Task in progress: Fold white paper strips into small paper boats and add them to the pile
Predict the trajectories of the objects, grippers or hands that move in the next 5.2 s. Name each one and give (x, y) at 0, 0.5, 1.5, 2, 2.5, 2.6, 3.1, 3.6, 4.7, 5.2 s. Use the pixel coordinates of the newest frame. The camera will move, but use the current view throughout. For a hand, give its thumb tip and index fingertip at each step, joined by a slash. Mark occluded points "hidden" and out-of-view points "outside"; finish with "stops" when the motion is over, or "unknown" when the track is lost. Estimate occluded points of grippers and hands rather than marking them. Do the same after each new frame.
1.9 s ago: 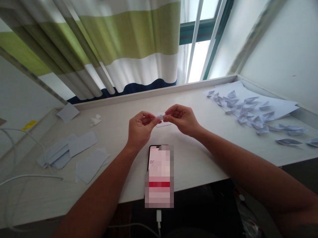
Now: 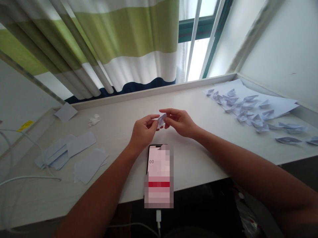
small white paper boat: (161, 120) (162, 123) (165, 123) (274, 112) (257, 111) (241, 109) (222, 113) stops
left hand: (162, 120)/(162, 116) (163, 124)/(162, 127) (167, 118)/(162, 119) (286, 114)/(275, 114) (254, 115)/(252, 118) (236, 112)/(236, 114) (210, 106)/(211, 109) (92, 136)/(98, 141) (123, 126)/(127, 115) (157, 121)/(159, 120)
right hand: (162, 119)/(157, 112) (162, 125)/(157, 118) (167, 120)/(168, 122) (276, 111)/(287, 111) (268, 113)/(274, 116) (252, 112)/(258, 115) (230, 108)/(228, 105) (122, 139)/(110, 141) (143, 125)/(140, 120) (160, 120)/(158, 120)

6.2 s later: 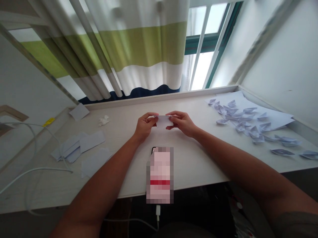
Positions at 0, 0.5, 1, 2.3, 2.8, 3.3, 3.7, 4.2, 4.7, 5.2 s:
white paper strip: (164, 122) (163, 123) (162, 115) (164, 122) (165, 122) (162, 118) (162, 119) (164, 123) stops
left hand: (160, 119)/(159, 118) (163, 122)/(160, 113) (163, 118)/(159, 120) (165, 122)/(162, 122) (168, 123)/(164, 126) (163, 118)/(161, 121) (163, 119)/(160, 123) (160, 121)/(162, 121) (166, 125)/(163, 118) (165, 128)/(163, 118)
right hand: (167, 118)/(166, 117) (165, 122)/(166, 121) (166, 117)/(167, 119) (166, 116)/(167, 121) (168, 113)/(166, 120) (163, 120)/(165, 128) (163, 120)/(164, 126) (167, 121)/(167, 122) (164, 120)/(164, 124) (164, 122)/(165, 127)

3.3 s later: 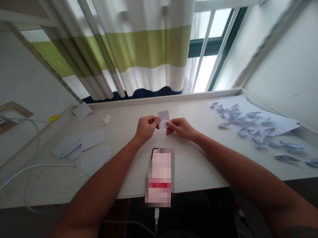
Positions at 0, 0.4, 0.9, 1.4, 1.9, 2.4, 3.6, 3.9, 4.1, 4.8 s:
white paper strip: (163, 119) (164, 121) (166, 124) (167, 125) (166, 126) (166, 128) (165, 122) (166, 123) (167, 123) (169, 125)
left hand: (165, 119)/(162, 122) (165, 120)/(162, 124) (162, 122)/(164, 122) (167, 126)/(165, 119) (167, 129)/(165, 119) (168, 125)/(165, 125) (166, 121)/(164, 122) (169, 123)/(165, 122) (171, 125)/(166, 123) (172, 126)/(168, 126)
right hand: (165, 121)/(167, 130) (165, 120)/(165, 127) (169, 122)/(168, 123) (166, 121)/(166, 125) (166, 123)/(166, 128) (166, 125)/(165, 129) (166, 123)/(164, 116) (167, 120)/(167, 124) stops

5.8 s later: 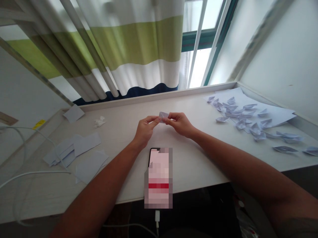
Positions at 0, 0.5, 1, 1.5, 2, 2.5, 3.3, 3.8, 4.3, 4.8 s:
left hand: (163, 117)/(162, 119) (162, 117)/(161, 117) (162, 119)/(159, 115) (161, 124)/(159, 123) (168, 122)/(164, 123) (168, 121)/(165, 125) (167, 119)/(163, 123) (162, 117)/(161, 122) (161, 117)/(160, 114) (162, 119)/(164, 117)
right hand: (161, 119)/(165, 123) (161, 119)/(164, 121) (162, 122)/(160, 120) (161, 129)/(159, 129) (162, 118)/(165, 120) (161, 121)/(167, 116) (161, 119)/(166, 124) (161, 122)/(160, 119) (161, 121)/(160, 122) (160, 121)/(160, 118)

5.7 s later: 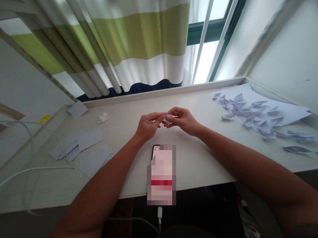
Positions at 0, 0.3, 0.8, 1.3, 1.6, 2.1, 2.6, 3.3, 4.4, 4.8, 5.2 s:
white paper strip: (167, 120) (167, 117) (167, 118) (166, 118) (163, 118) (165, 117) (164, 117) (163, 119) (160, 119) stops
left hand: (167, 115)/(168, 115) (168, 115)/(166, 110) (167, 114)/(166, 113) (164, 114)/(165, 113) (161, 112)/(162, 113) (163, 110)/(164, 111) (166, 113)/(165, 113) (165, 115)/(163, 118) (168, 123)/(165, 112) stops

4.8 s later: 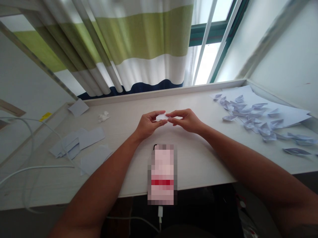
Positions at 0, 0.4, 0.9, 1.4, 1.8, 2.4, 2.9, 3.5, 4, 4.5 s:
white paper strip: (162, 118) (163, 118) (163, 116) (163, 115) (166, 113) (165, 113) (165, 110) (166, 114) (165, 117) (166, 118)
left hand: (169, 123)/(167, 112) (169, 123)/(167, 113) (165, 119)/(167, 112) (167, 114)/(163, 113) (168, 117)/(165, 113) (167, 117)/(163, 116) (164, 116)/(160, 112) (167, 115)/(161, 112) (170, 118)/(165, 116) (162, 112)/(162, 109)
right hand: (167, 120)/(164, 117) (166, 120)/(164, 118) (166, 120)/(163, 116) (167, 119)/(164, 114) (170, 113)/(168, 112) (168, 116)/(167, 116) (170, 114)/(169, 114) (168, 114)/(173, 113) (167, 116)/(168, 116) (168, 115)/(170, 117)

